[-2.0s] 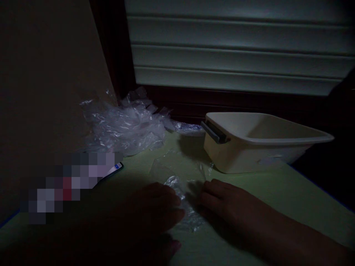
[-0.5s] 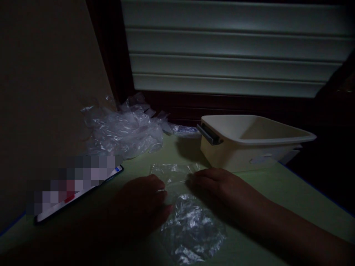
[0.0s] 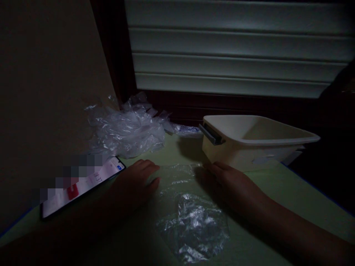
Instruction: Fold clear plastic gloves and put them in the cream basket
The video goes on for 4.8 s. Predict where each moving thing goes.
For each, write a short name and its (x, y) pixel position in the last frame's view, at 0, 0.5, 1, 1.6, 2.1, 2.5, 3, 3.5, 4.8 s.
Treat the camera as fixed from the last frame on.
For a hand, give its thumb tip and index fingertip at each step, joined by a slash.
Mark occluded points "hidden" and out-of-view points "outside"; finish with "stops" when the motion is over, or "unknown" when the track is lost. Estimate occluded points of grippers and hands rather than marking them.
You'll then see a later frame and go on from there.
clear plastic glove: (189, 211) (190, 209) (189, 211) (192, 220) (194, 221) (195, 221) (194, 222) (196, 218) (196, 214)
left hand: (156, 177)/(160, 172) (158, 174)/(154, 160) (157, 173)/(156, 176) (153, 177)/(156, 182) (150, 181)/(157, 188) (149, 184)/(155, 193) (147, 185)/(153, 194) (145, 184)/(154, 193) (158, 185)/(161, 176)
right hand: (205, 177)/(204, 180) (206, 173)/(200, 160) (203, 172)/(201, 157) (203, 177)/(203, 182) (209, 179)/(201, 184) unknown

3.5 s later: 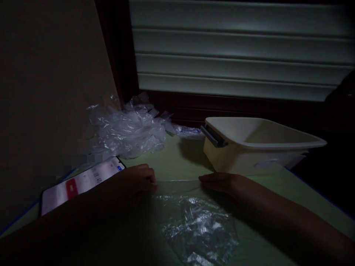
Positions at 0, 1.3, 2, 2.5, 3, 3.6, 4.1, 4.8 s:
clear plastic glove: (196, 222) (197, 218) (193, 213) (193, 211) (193, 215) (193, 216) (193, 215) (186, 212)
left hand: (146, 186)/(155, 195) (159, 187)/(162, 178) (158, 183)/(153, 186) (155, 187)/(154, 187) (155, 187)/(155, 191) (156, 190)/(157, 200) (147, 204)/(160, 209) (152, 206)/(159, 208)
right hand: (212, 190)/(197, 187) (209, 179)/(209, 186) (207, 186)/(202, 176) (207, 189)/(204, 181) (210, 190)/(210, 192) (216, 194)/(207, 201) (213, 195)/(207, 200) (205, 211)/(183, 201)

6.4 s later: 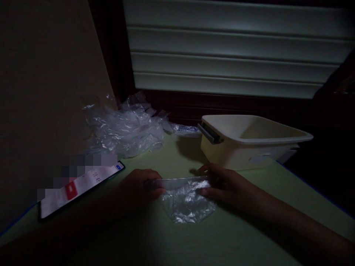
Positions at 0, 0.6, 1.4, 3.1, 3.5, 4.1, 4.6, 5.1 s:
clear plastic glove: (186, 198) (187, 196) (178, 196) (179, 199) (174, 199) (185, 196) (176, 199) (163, 190)
left hand: (163, 189)/(159, 192) (160, 189)/(158, 196) (159, 190)/(157, 201) unknown
right hand: (201, 191)/(196, 175) (207, 189)/(206, 191) (200, 206)/(187, 179) (194, 220)/(187, 221) (199, 231)/(181, 209) (147, 226)/(160, 185) (195, 224)/(198, 188) (181, 222)/(168, 204)

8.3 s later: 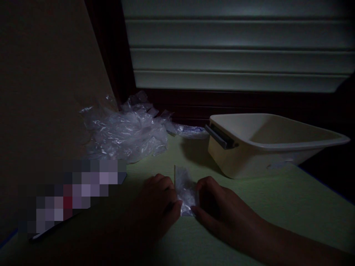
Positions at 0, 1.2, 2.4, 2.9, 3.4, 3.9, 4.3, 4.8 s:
clear plastic glove: (186, 194) (183, 190) (183, 187) (185, 192) (188, 193) (189, 198) (185, 198) (176, 203)
left hand: (176, 200)/(173, 210) (182, 206)/(182, 208) (178, 216)/(186, 198) (176, 207)/(183, 203) (174, 195)/(175, 201) (177, 197)/(175, 202) (174, 197)/(178, 191) (171, 195)/(177, 189)
right hand: (198, 210)/(197, 201) (193, 209)/(184, 204) (197, 204)/(185, 206) (198, 205)/(187, 207) (197, 199)/(192, 202) (197, 201)/(188, 196) (198, 204)/(195, 199) (192, 220)/(177, 212)

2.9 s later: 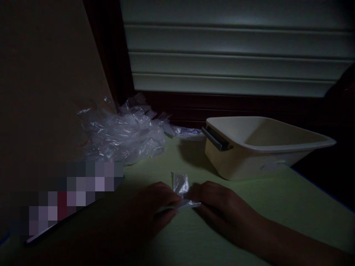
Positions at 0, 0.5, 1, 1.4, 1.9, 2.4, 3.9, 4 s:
clear plastic glove: (182, 193) (185, 194) (186, 199) (182, 200) (174, 204) (176, 201) (185, 195) (185, 196)
left hand: (173, 208)/(180, 204) (171, 196)/(172, 203) (174, 199)/(172, 203) (170, 199)/(175, 192) (168, 197)/(174, 190) (166, 193)/(164, 198) (175, 188)/(175, 184) (177, 199)/(175, 194)
right hand: (195, 206)/(184, 208) (193, 201)/(189, 203) (193, 202)/(184, 198) (194, 205)/(191, 200) (188, 221)/(173, 213) (189, 220)/(177, 218) (189, 195)/(190, 197) (190, 194)/(190, 195)

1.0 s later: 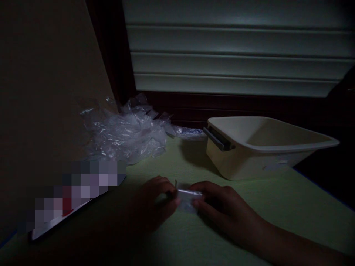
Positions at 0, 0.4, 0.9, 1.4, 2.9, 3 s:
clear plastic glove: (187, 199) (183, 199) (175, 204) (178, 200) (187, 195) (187, 195)
left hand: (176, 198)/(174, 203) (172, 198)/(176, 192) (169, 196)/(176, 190) (168, 193)/(165, 197) (177, 188)/(177, 183) (179, 198)/(177, 194)
right hand: (195, 202)/(186, 197) (196, 205)/(193, 200) (190, 220)/(176, 213) (191, 219)/(179, 217) (191, 194)/(192, 196) (192, 194)/(192, 195)

